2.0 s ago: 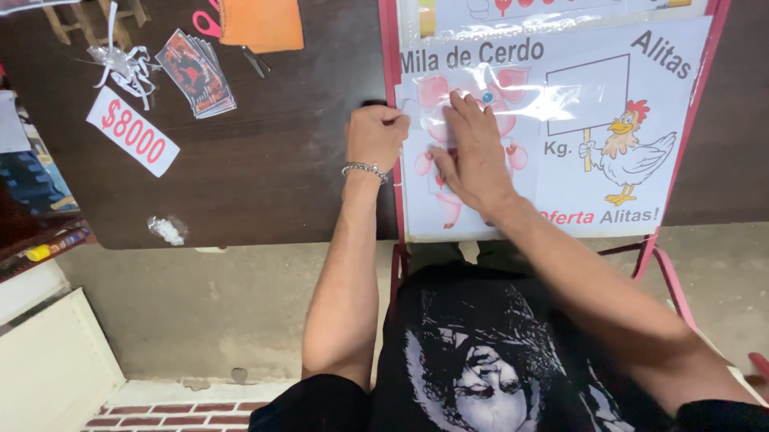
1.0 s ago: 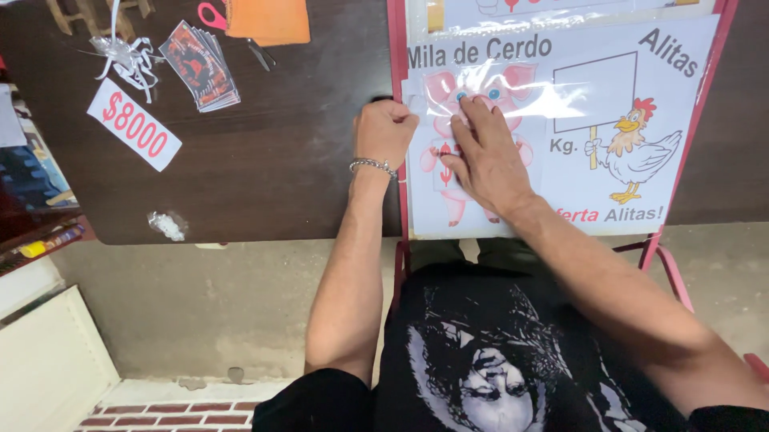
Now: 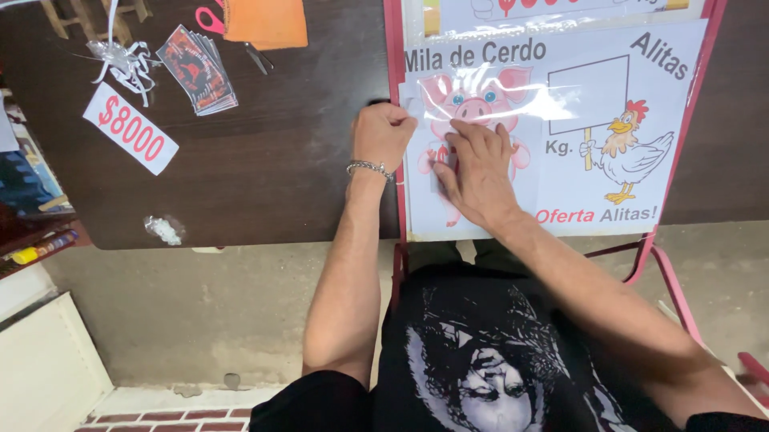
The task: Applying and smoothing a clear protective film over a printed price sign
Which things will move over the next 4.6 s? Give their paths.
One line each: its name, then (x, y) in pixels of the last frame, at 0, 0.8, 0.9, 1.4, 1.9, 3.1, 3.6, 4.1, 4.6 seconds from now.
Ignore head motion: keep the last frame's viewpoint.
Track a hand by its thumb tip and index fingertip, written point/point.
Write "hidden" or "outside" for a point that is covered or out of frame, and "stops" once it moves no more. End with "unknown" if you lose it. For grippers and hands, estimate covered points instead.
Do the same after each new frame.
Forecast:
right hand: (434, 165)/(448, 137) (434, 155)/(461, 121) (429, 155)/(452, 123) (432, 161)/(443, 134) (424, 159)/(439, 127) (440, 153)/(438, 115) (451, 147)/(453, 113) (405, 160)/(435, 105) (393, 163)/(424, 107)

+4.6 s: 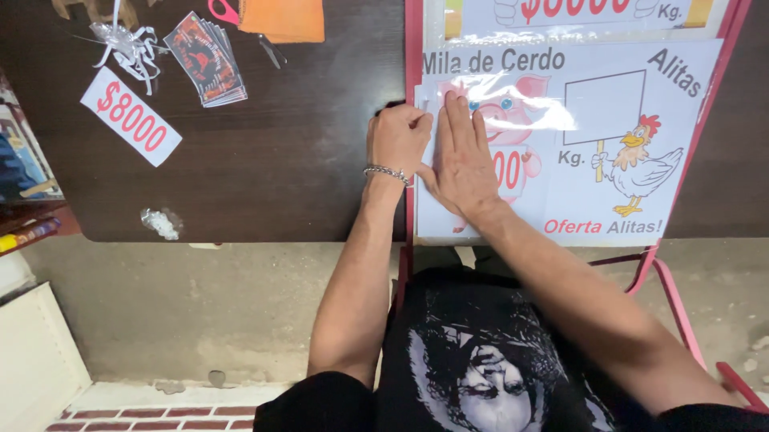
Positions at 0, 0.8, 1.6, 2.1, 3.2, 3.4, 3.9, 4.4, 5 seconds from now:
left hand: (427, 118)/(427, 118) (424, 119)/(425, 120) (428, 109)/(423, 121) (416, 106)/(415, 117) (447, 148)/(427, 106) (454, 159)/(420, 124) (473, 146)/(444, 122) (476, 162)/(436, 148) (487, 156)/(440, 122)
right hand: (408, 165)/(441, 110) (407, 176)/(441, 106) (408, 162)/(436, 103) (402, 171)/(437, 103) (584, 134)/(643, 86) (678, 116)/(749, 79) (720, 85)/(767, 46) (716, 88)/(759, 48) (714, 90)/(762, 50)

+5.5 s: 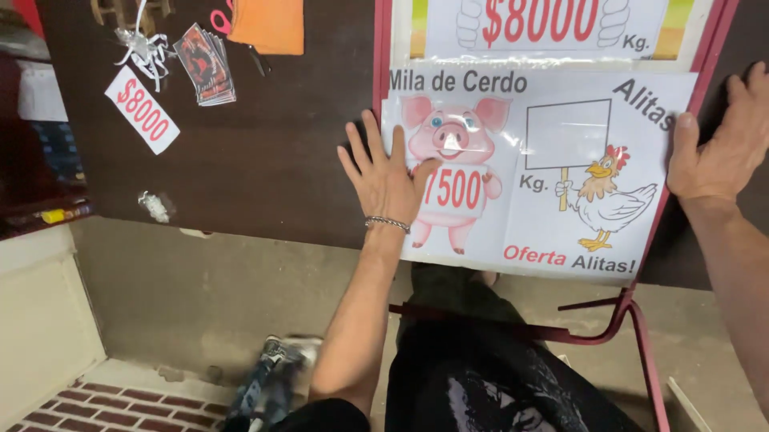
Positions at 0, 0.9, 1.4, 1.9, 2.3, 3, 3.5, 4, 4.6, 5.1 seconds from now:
left hand: (438, 152)/(398, 123) (428, 147)/(387, 119) (426, 152)/(384, 131) (435, 166)/(387, 154) (448, 165)/(411, 147) (439, 136)/(396, 117) (481, 180)/(447, 134) (462, 154)/(418, 124) (456, 165)/(403, 125) (439, 141)/(393, 112)

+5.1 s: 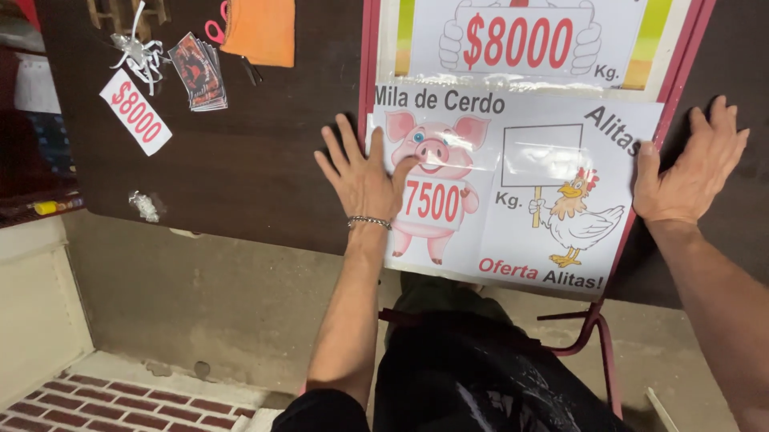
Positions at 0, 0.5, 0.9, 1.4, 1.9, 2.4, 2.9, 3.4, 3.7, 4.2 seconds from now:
left hand: (417, 158)/(375, 129) (403, 173)/(370, 144) (406, 168)/(370, 145) (407, 171)/(369, 150) (408, 164)/(378, 137) (418, 167)/(388, 130) (449, 184)/(405, 149) (493, 200)/(453, 174) (524, 187)/(479, 143) (551, 192)/(497, 135)

